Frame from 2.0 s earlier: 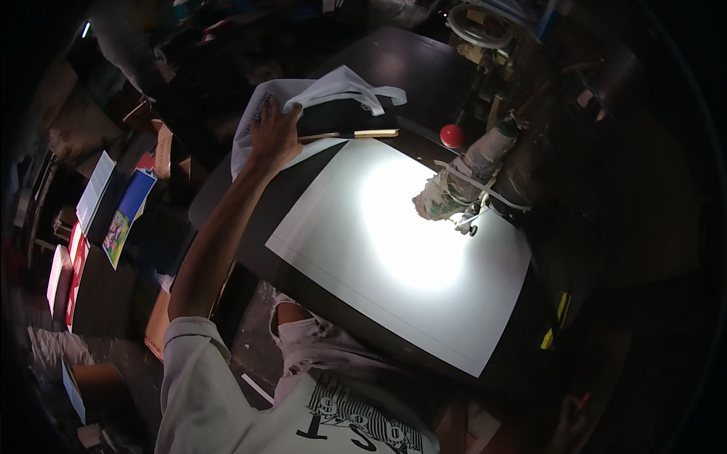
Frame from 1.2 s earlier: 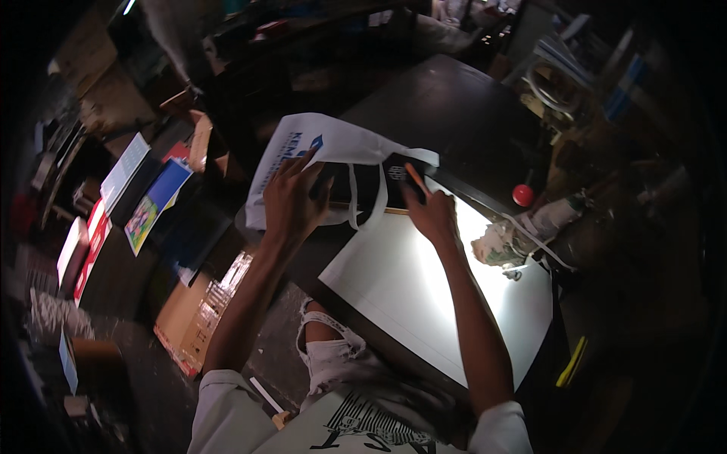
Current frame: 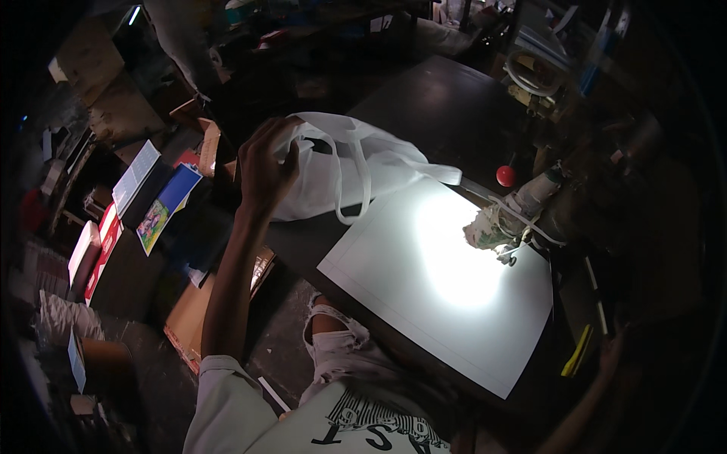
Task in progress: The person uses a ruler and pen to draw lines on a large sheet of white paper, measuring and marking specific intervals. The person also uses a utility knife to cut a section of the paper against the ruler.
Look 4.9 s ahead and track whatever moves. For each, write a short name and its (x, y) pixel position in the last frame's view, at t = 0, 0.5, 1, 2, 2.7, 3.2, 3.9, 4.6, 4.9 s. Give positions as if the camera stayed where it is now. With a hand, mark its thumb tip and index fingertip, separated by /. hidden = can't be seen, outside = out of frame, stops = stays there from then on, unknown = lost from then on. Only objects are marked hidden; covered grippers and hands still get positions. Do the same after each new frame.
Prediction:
white tote bag with blue logo: (346, 168) (328, 212) (315, 199) (473, 151) (475, 145) stops
orange and white pen: (413, 265) (413, 330) (470, 351) (539, 373) (501, 354) (488, 370) (462, 371) (483, 353) (568, 427)
red box sleeve: hidden (352, 221) (347, 225) (505, 338) (446, 319) (422, 325) (396, 324) (394, 370) (397, 353)
black box tray with red lining: hidden hidden hidden hidden hidden hidden hidden (447, 354) (572, 381)
left hand: (294, 141)/(299, 119) (299, 203)/(299, 137) (281, 238)/(277, 180) (432, 143)/(456, 124) (448, 294)/(436, 254) (426, 300)/(417, 270) (414, 285)/(413, 263) (417, 393)/(429, 387) (459, 352)/(457, 349)
right hand: (609, 331)/(619, 315) (402, 327)/(381, 294) (356, 236)/(348, 199) (518, 373)/(523, 367) (497, 361)/(469, 355) (460, 374)/(455, 371) (417, 377)/(425, 347) (449, 368)/(457, 347) (600, 401)/(604, 409)

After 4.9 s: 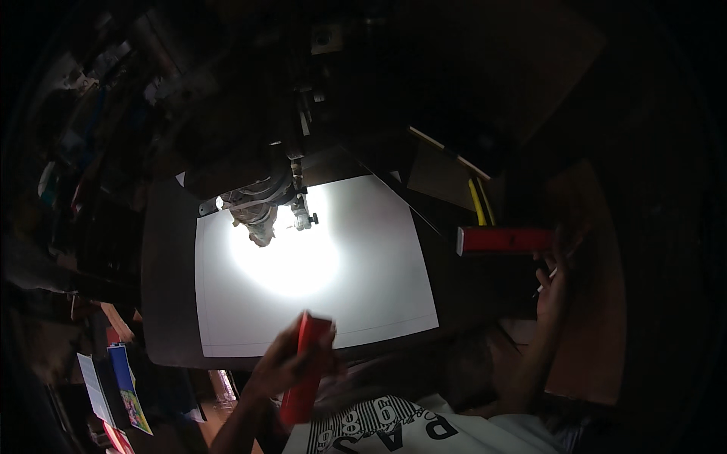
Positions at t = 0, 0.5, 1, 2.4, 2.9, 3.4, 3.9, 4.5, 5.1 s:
orange and white pen: (546, 281) (536, 276) (367, 129) hidden hidden hidden hidden (562, 267) (467, 285)
red box sleeve: (307, 369) (419, 174) (404, 193) stops
black box tray with red lining: (507, 241) (468, 295) (284, 295) (195, 214) (242, 321) (220, 341) (279, 343) (290, 338) (286, 337)
steel ruler: (209, 207) (209, 207) (209, 207) hidden hidden (422, 262) (429, 275) (442, 301) (331, 331)
left hand: (327, 342)/(335, 334) (452, 208)/(448, 188) (302, 307)/(290, 290) (210, 229)/(193, 211) (265, 331)/(229, 320) (191, 337)/(205, 317) (273, 370)/(265, 344) (293, 357)/(259, 346) (291, 365)/(256, 360)
right hand: (554, 237)/(572, 231) (513, 269)/(510, 277) (368, 146)/(369, 129) (328, 133)/(332, 124) (506, 162)/(513, 157) (555, 263)/(566, 251) (604, 267)/(610, 262) (544, 261)/(540, 240) (442, 271)/(440, 268)

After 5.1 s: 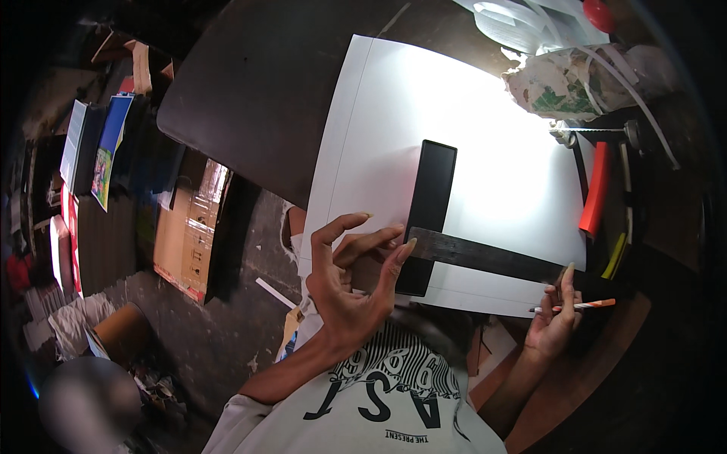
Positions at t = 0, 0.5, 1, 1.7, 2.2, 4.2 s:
orange and white pen: (575, 306) (574, 304) (585, 305) (554, 322) (555, 320) (544, 323)
steel ruler: (505, 262) (502, 262) (499, 259) (455, 269) (450, 272) (441, 269)
left hand: (401, 250)/(361, 212) (400, 252)/(368, 219) (398, 252)/(369, 219) (358, 245)/(348, 197) (379, 254)/(389, 227) (371, 255)/(372, 232)
right hand: (571, 277)/(567, 271) (565, 274)/(562, 280) (558, 291)/(554, 306) (525, 305)/(540, 270) (519, 309)/(535, 274) (508, 309)/(526, 269)

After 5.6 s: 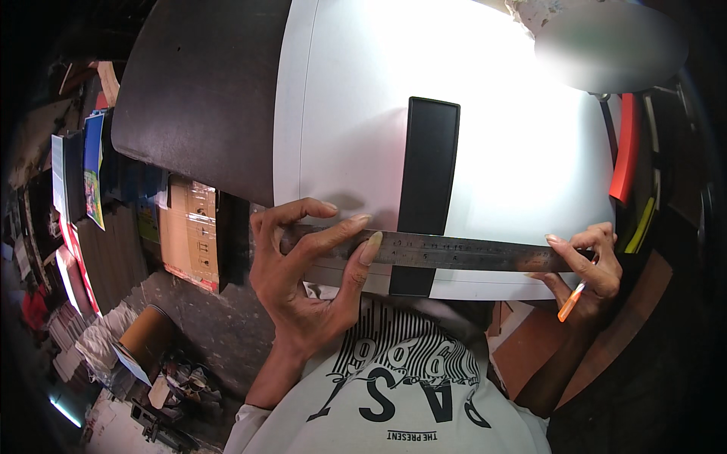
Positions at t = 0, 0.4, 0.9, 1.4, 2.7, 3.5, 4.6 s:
orange and white pen: (573, 300) (572, 301) (589, 283) (586, 258) hidden hidden (573, 313)
black box tray with red lining: (426, 193) (426, 193) (426, 193) (421, 187) (211, 10) stops
steel ruler: (445, 252) (445, 254) (459, 251) (509, 134) (590, 105) (602, 180) (534, 239)
large white paper sheet: (445, 145) (445, 145) (445, 145) (445, 145) (450, 139) (543, 211) (544, 222)
left hand: (358, 249)/(353, 223) (357, 252)/(353, 226) (364, 247)/(357, 223) (450, 237)/(387, 153) (295, 186)/(288, 47) (460, 244)/(494, 99) (451, 223)/(475, 208)
right hand: (534, 282)/(552, 237) (531, 281)/(550, 238) (552, 276)/(578, 231) (575, 230)/(594, 205) (621, 177)/(641, 160) (633, 257)/(634, 261) (557, 263)/(575, 246)

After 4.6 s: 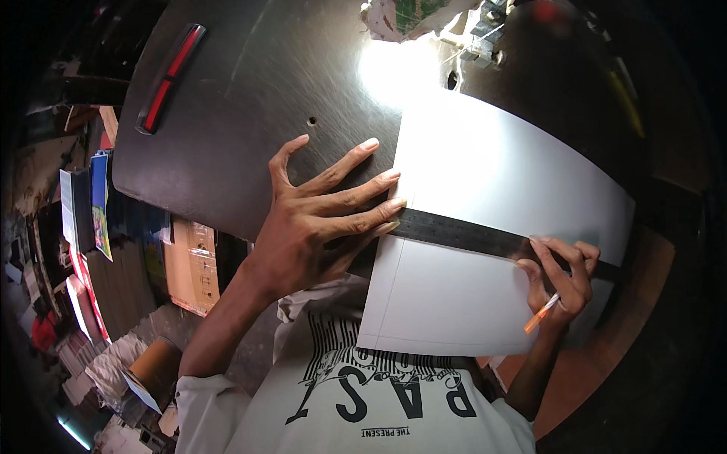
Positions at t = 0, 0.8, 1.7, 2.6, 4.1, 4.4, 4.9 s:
orange and white pen: (543, 313) (545, 314) (554, 304) (542, 196) (541, 197) (544, 200) (549, 224)
steel ruler: (477, 238) (465, 236) (460, 235) (452, 233) (446, 234) stops
left hand: (381, 233)/(399, 215) (378, 233)/(400, 215) (380, 241)/(390, 213) (378, 240)/(383, 212) (378, 242)/(379, 214) unknown
right hand: (518, 262)/(535, 239) (520, 258)/(537, 240) (537, 259)/(556, 231) (467, 213)/(487, 198) (464, 213)/(488, 196) (463, 214)/(488, 198) (461, 219)/(478, 214)

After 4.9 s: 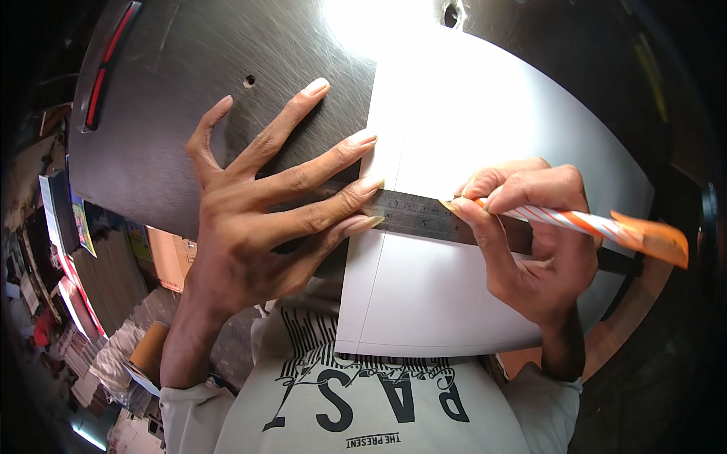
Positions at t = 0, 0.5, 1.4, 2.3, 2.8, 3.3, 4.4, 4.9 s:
orange and white pen: (585, 224) (592, 245) (605, 261) (551, 317) (552, 319) (629, 306) (558, 193) (556, 192)
steel ruler: (443, 221) (482, 216) (467, 222) (447, 226) (444, 224) (441, 230) (420, 225) hidden
large white paper sheet: (483, 193) (521, 215) (510, 122) (501, 118) stops
left hand: (361, 233)/(364, 191) (369, 289)/(392, 97) (321, 212)/(348, 162) (315, 228)/(343, 201) (316, 228)/(342, 202) (315, 230)/(342, 204) (307, 230)/(334, 202) unknown
right hand: (467, 202)/(493, 201) (578, 255)/(594, 238) (565, 225)/(590, 237) (522, 255)/(548, 233) (523, 254)/(548, 232) (633, 292)/(627, 212) (434, 205)/(466, 190) (430, 204)/(462, 187)

